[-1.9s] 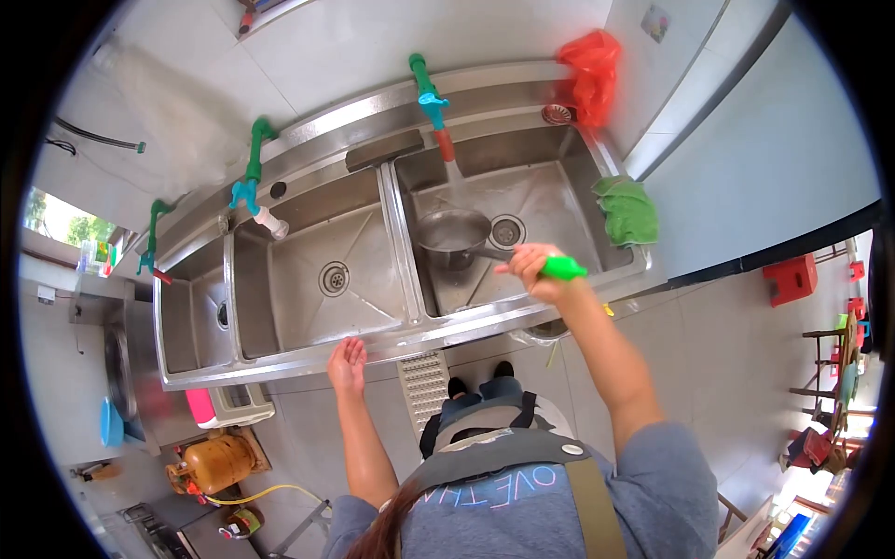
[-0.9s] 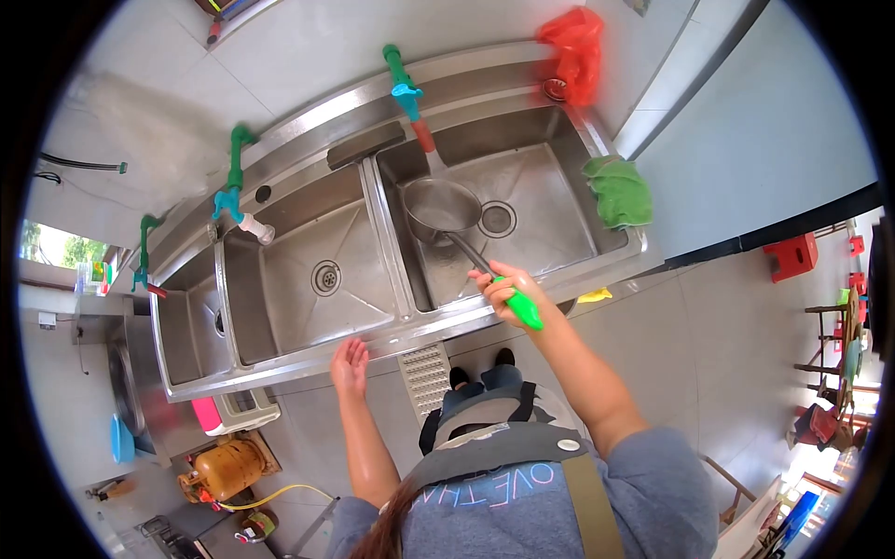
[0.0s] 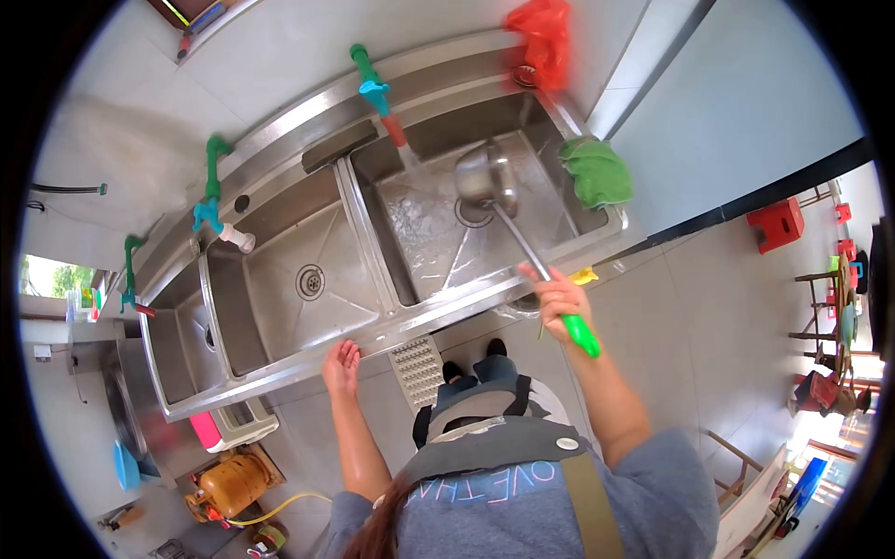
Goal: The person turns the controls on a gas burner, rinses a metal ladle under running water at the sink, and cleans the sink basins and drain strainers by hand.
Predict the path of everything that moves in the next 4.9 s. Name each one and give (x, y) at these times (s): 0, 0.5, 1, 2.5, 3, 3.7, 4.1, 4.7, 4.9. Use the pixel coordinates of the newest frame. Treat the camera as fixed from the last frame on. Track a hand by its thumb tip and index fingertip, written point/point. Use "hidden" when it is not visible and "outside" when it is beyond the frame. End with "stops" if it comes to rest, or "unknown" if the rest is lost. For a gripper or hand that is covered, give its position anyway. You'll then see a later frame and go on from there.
metal ladle with green handle: (488, 183) (417, 182) (510, 167) (458, 186) (409, 194) (356, 275) (376, 241) (372, 224) (383, 213)
left hand: (336, 346)/(342, 341) (327, 365)/(332, 359) (398, 298)/(404, 296) (361, 306)/(349, 298) (334, 463)/(331, 464) (374, 307)/(368, 299) (370, 275)/(361, 265) (289, 382)/(280, 378) (297, 429)/(287, 429)
right hand: (554, 268)/(526, 264) (469, 247)/(462, 255) (579, 261)/(572, 262) (507, 232)/(510, 237) (472, 216)/(464, 227) (463, 362)/(463, 353) (485, 371)/(483, 341) (436, 255)/(421, 267) (448, 256)/(433, 265)

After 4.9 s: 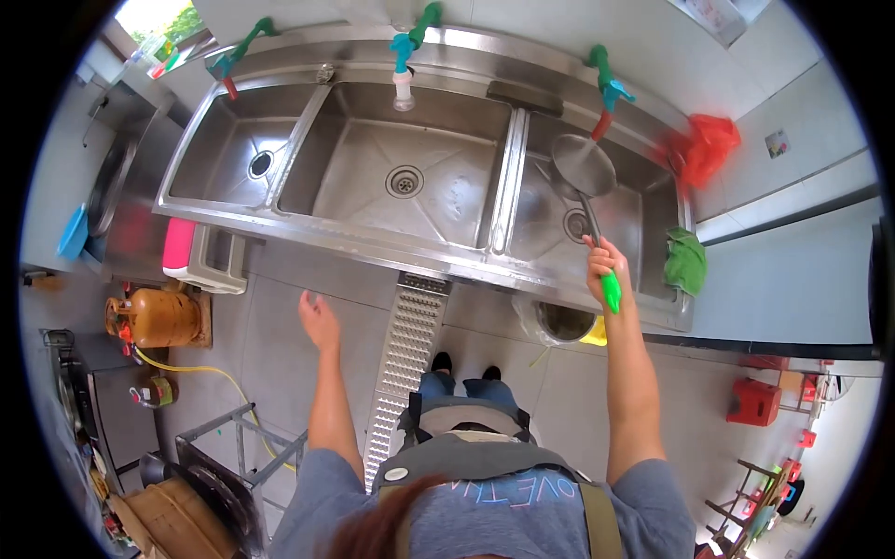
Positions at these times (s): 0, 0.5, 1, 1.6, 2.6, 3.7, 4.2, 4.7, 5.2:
metal ladle with green handle: (583, 173) (613, 168) (623, 187) (541, 232) (258, 131) (581, 205) (582, 198) (599, 167) (611, 168)
left hand: (321, 297)/(307, 292) (332, 359)/(317, 355) (334, 387)/(321, 384) (480, 276)/(474, 265) (268, 231)/(268, 226) (342, 396)/(348, 394) (373, 401)/(372, 402) (376, 387)/(374, 389) (380, 398)/(381, 398)
right hand: (605, 239)/(592, 237) (639, 240)/(628, 238) (657, 254)/(646, 255) (625, 355)/(617, 343) (365, 223)/(364, 196) (608, 255)/(599, 256) (589, 269)/(586, 275) (606, 256)/(612, 260) (627, 271)/(633, 274)

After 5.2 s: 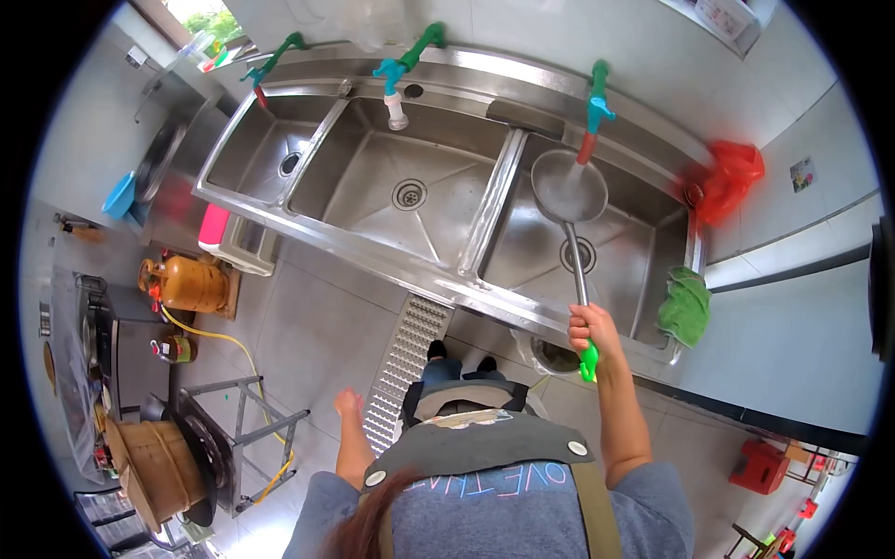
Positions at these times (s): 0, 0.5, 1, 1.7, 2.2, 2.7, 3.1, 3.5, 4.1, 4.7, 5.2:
metal ladle with green handle: (569, 193) (570, 208) (524, 210) (288, 170) (300, 97) (371, 175) (522, 187) (553, 195) (549, 213) (558, 190) (528, 192)
left hand: (349, 388)/(351, 389) (347, 393)/(349, 394) (345, 391)/(347, 391) (329, 401)/(333, 403) (320, 390)/(325, 393) (328, 378)/(332, 381) (342, 381)/(345, 384) (337, 381)/(340, 382) (337, 384)/(341, 386) (340, 385)/(342, 385) (344, 386)/(346, 384)
right hand: (576, 307)/(582, 312) (593, 302)/(604, 306) (597, 331)/(612, 335) (357, 202)/(367, 207) (368, 153)/(362, 158) (463, 279)/(464, 286) (569, 320)/(571, 327) (561, 301)/(565, 305) (557, 302)/(566, 311) (566, 304)/(571, 306) (562, 321)/(571, 324)

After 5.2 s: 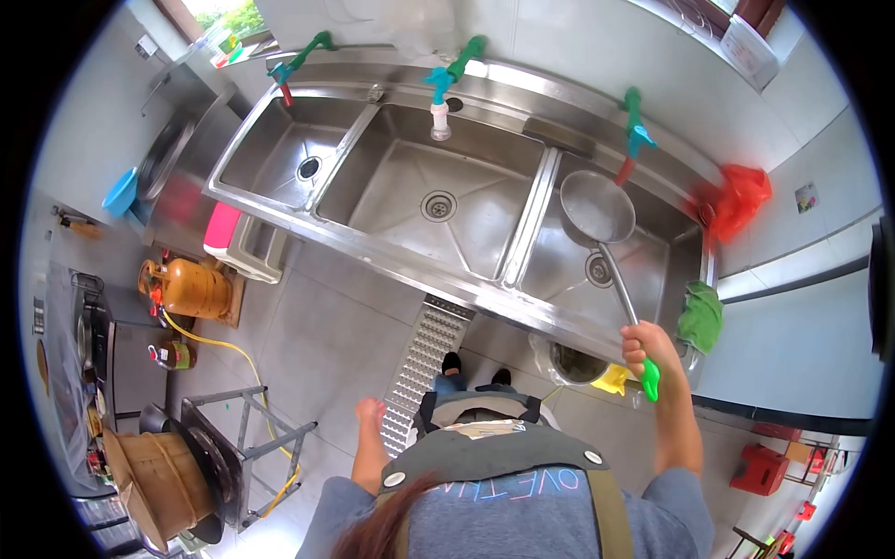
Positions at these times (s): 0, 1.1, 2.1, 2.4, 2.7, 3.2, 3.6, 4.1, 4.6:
metal ladle with green handle: (597, 214) (367, 160) (482, 149) (493, 149) (572, 190) (591, 241) (593, 240) (618, 210) (621, 235)
left hand: (373, 399)/(374, 397) (363, 405)/(365, 404) (364, 396)/(366, 395) (368, 394)/(371, 394) (370, 391)/(371, 389) (368, 399)/(370, 398) (373, 405)/(375, 404) (461, 256)/(464, 250) (570, 246)/(581, 246)
right hand: (626, 331)/(633, 333) (415, 157)/(422, 161) (534, 217)/(509, 206) (564, 275)/(534, 256) (614, 315)/(597, 302) (595, 306)/(601, 318) (594, 300)/(597, 307) (613, 302)/(620, 307) (636, 371)/(642, 373)

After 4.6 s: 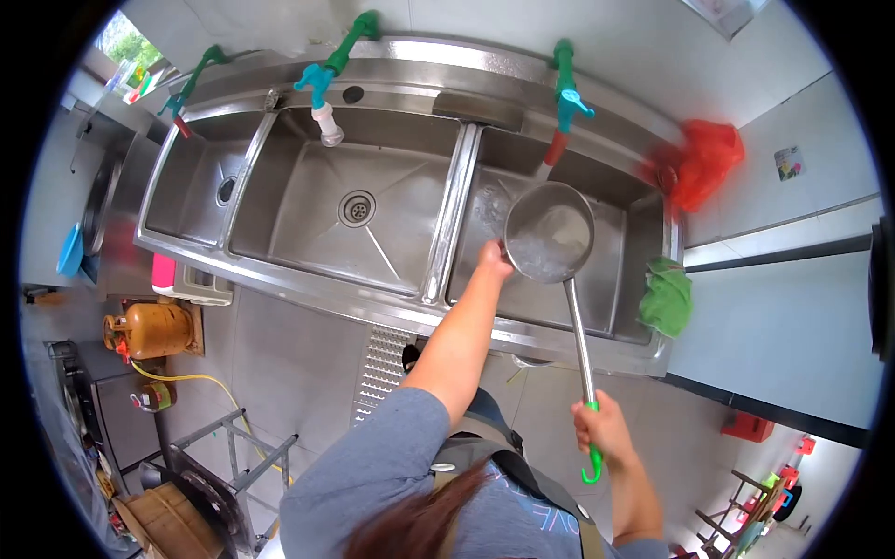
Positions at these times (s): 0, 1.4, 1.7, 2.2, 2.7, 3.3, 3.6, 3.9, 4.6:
metal ladle with green handle: (551, 239) (542, 224) (498, 245) (455, 199) (492, 207) (473, 210) (490, 219) (494, 223) (496, 229)
left hand: (502, 237)/(516, 234) (310, 288)/(316, 286) (367, 265)/(371, 262) (430, 222)/(434, 220) (420, 247)/(425, 249) (244, 263)/(247, 261) (244, 340)/(238, 337) (253, 376)/(252, 379) (277, 389)/(276, 387)
right hand: (576, 407)/(583, 408) (565, 345)/(574, 348) (562, 396)/(572, 398) (476, 401)/(487, 403) (466, 376)/(472, 384) (500, 299)/(492, 310) (500, 299)/(494, 313) (500, 305)/(488, 317) (496, 311)/(494, 321)

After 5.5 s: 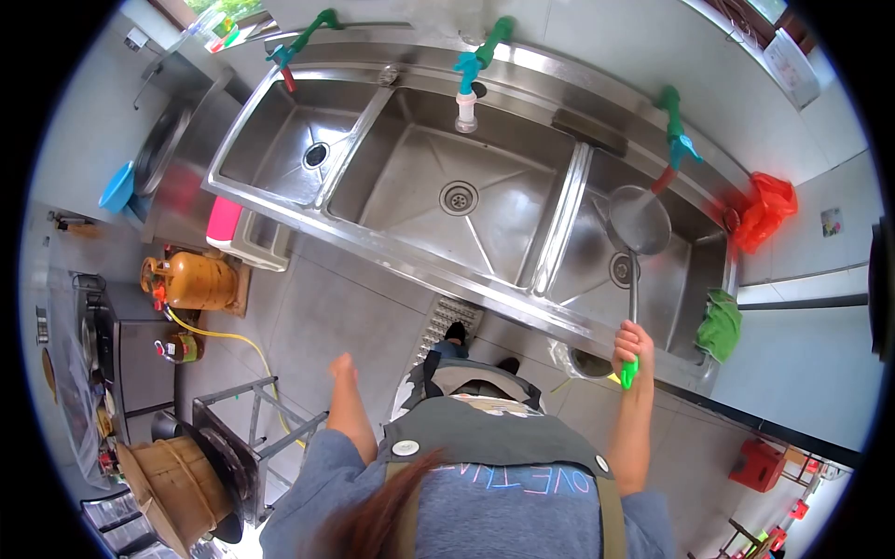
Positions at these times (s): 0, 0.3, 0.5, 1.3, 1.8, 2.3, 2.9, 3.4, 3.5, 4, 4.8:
metal ladle with green handle: (638, 226) (634, 240) (618, 243) (391, 188) (464, 224) (644, 269) (678, 261) (642, 228) (641, 220) (625, 202) (622, 221)
left hand: (344, 354)/(345, 354) (346, 341)/(348, 342) (341, 316)/(337, 317) (320, 209)/(317, 206) (418, 240)/(410, 232) (614, 308)/(607, 300) (578, 280)/(582, 272) (404, 242)/(401, 243) (389, 239)/(384, 235) (369, 236)/(367, 233) (354, 250)/(349, 246)
right hand: (629, 321)/(635, 332) (640, 356)/(647, 368) (640, 392)/(646, 398) (467, 325)/(477, 320) (557, 366)/(566, 362) (666, 429)/(674, 429) (668, 357)/(673, 364) (653, 310)/(651, 317) (650, 306)/(648, 312) (624, 298)/(621, 304) (616, 309)/(620, 320)

